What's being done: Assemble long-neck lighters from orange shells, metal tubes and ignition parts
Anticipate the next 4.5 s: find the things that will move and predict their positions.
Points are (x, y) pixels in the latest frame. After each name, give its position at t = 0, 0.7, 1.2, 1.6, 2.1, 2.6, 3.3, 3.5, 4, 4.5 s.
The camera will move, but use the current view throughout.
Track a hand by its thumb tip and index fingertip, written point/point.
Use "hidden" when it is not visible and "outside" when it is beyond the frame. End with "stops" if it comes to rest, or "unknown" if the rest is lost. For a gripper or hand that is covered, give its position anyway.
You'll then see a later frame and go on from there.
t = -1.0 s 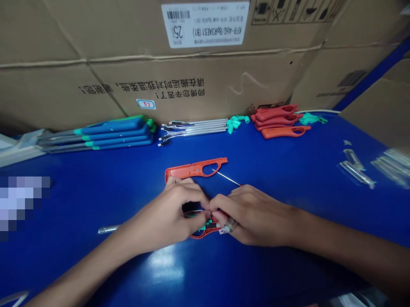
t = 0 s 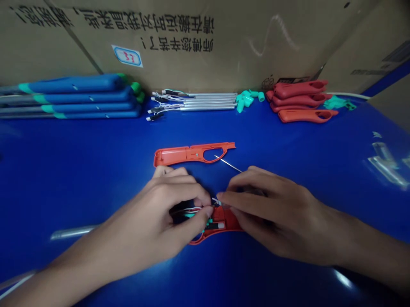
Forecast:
clear gas cartridge with valve: (220, 203) (228, 201) (227, 203) (225, 202) (225, 205) (223, 205) (222, 206) (222, 207) (221, 208) (233, 208)
left hand: (205, 208)/(208, 218) (200, 209)/(207, 218) (203, 208)/(209, 220) (202, 211)/(209, 223) stops
right hand: (237, 211)/(218, 206) (236, 208)/(230, 209) (236, 204)/(232, 207) (237, 201)/(231, 204) (240, 204)/(232, 208) (236, 205)/(234, 209) (232, 209)/(228, 208) (233, 209)/(230, 209) (232, 210)/(230, 210) (238, 214)/(231, 213)

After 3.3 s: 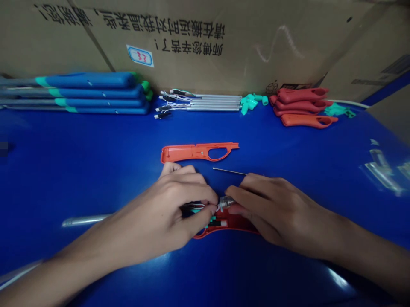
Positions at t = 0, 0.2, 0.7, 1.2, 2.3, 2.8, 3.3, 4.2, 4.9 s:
clear gas cartridge with valve: (227, 201) (227, 202) (226, 203) (237, 203) (234, 207) (233, 210) (236, 210) (233, 204) (232, 206)
left hand: (211, 206)/(215, 219) (210, 206)/(214, 219) (210, 206)/(216, 221) (209, 207)/(216, 218) (215, 224)/(215, 214) (217, 223)/(218, 222) (219, 222)/(220, 219) (215, 218)/(215, 213) (216, 217)/(215, 214)
right hand: (238, 203)/(232, 203) (239, 203)/(234, 205) (237, 205)/(234, 206) (242, 209)/(236, 208) (237, 222)/(242, 214) (236, 224)/(244, 221) (247, 220)/(243, 219) (253, 208)/(239, 203) (248, 211)/(239, 210)

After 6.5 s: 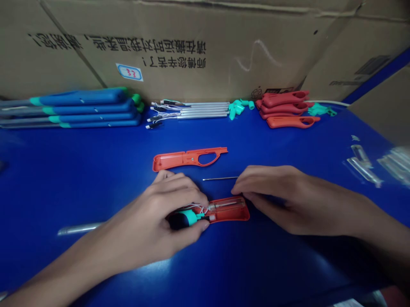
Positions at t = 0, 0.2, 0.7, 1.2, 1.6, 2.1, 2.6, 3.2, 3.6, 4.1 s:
clear gas cartridge with valve: (225, 204) (225, 204) (223, 203) (221, 202) (221, 202) (220, 201) (221, 201) (223, 201) (219, 198) (224, 195)
metal neck tube with wires: (79, 229) (79, 229) (79, 229) (79, 229) (79, 229) (79, 229) (79, 229) (79, 229) (79, 229) (153, 209)
left hand: (204, 218)/(210, 214) (204, 217)/(211, 214) (201, 216)/(208, 209) (201, 214)/(207, 206) (200, 215)/(208, 206) (199, 213)/(210, 206) (199, 213)/(213, 205) (202, 212)/(215, 209) (200, 213)/(216, 196) (179, 219)/(185, 195)
right hand: (248, 199)/(231, 205) (247, 201)/(235, 208) (243, 193)/(236, 203) (243, 201)/(236, 205) (241, 202)/(236, 204) (239, 199)/(235, 208) (244, 193)/(239, 203) (245, 194)/(233, 199) (233, 197)/(230, 205) (240, 196)/(236, 203)

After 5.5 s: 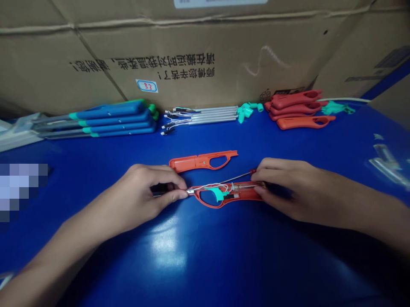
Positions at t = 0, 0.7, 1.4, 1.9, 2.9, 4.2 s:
orange lighter shell half with green trigger: (231, 194) (238, 212) (237, 212) (236, 208) stops
clear gas cartridge with valve: (245, 186) (250, 204) hidden hidden (246, 199) hidden
metal neck tube with wires: (168, 193) (178, 205) (180, 213) hidden hidden hidden
left hand: (187, 191)/(189, 194) (196, 204)/(200, 213) (199, 209)/(207, 208) (200, 208)/(223, 205) stops
right hand: (258, 188)/(252, 193) (240, 224)/(230, 200) (235, 226)/(231, 210) (235, 226)/(235, 209) (235, 224)/(237, 207) (252, 212)/(247, 215)

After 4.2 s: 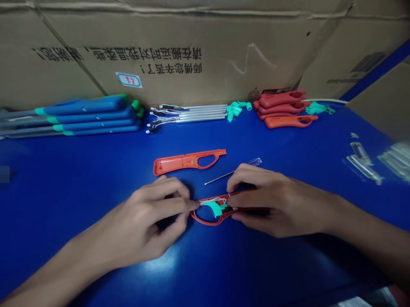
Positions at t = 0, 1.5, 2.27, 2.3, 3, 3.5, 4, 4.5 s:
orange lighter shell half with green trigger: (225, 207) (229, 203) (228, 203) (228, 203) (228, 201) (227, 202) (227, 200) (225, 193)
clear gas cartridge with valve: hidden (241, 195) (241, 194) (241, 194) (240, 194) (242, 194) (236, 191) (234, 185)
metal neck tube with wires: hidden hidden (167, 213) (167, 213) (165, 212) (159, 215) (159, 213) hidden
left hand: (186, 209)/(208, 208) (186, 208)/(202, 210) (186, 207)/(196, 208) (185, 207)/(195, 208) (185, 208)/(195, 206) (187, 211)/(191, 213) (182, 208)/(189, 213) (182, 202)/(187, 208)
right hand: (239, 212)/(234, 216) (253, 190)/(255, 199) (253, 197)/(252, 201) (254, 197)/(252, 201) (254, 194)/(251, 199) (252, 201)/(253, 203) (245, 201)/(246, 203) (242, 196)/(245, 199)

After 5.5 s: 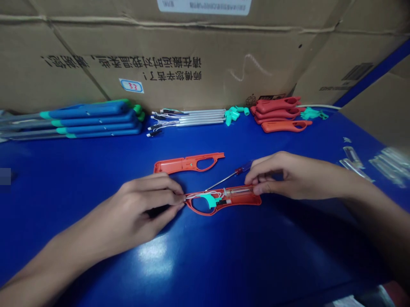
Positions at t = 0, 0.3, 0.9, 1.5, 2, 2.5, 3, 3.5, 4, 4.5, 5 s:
right hand: (253, 190)/(250, 195) (250, 188)/(250, 194) (249, 193)/(246, 195) (252, 193)/(250, 199) (248, 197)/(247, 197) (254, 197)/(246, 195) (254, 195)/(251, 199) (251, 195)/(248, 197) (252, 200)/(249, 199) (253, 199)/(251, 201) (246, 206)/(226, 210)

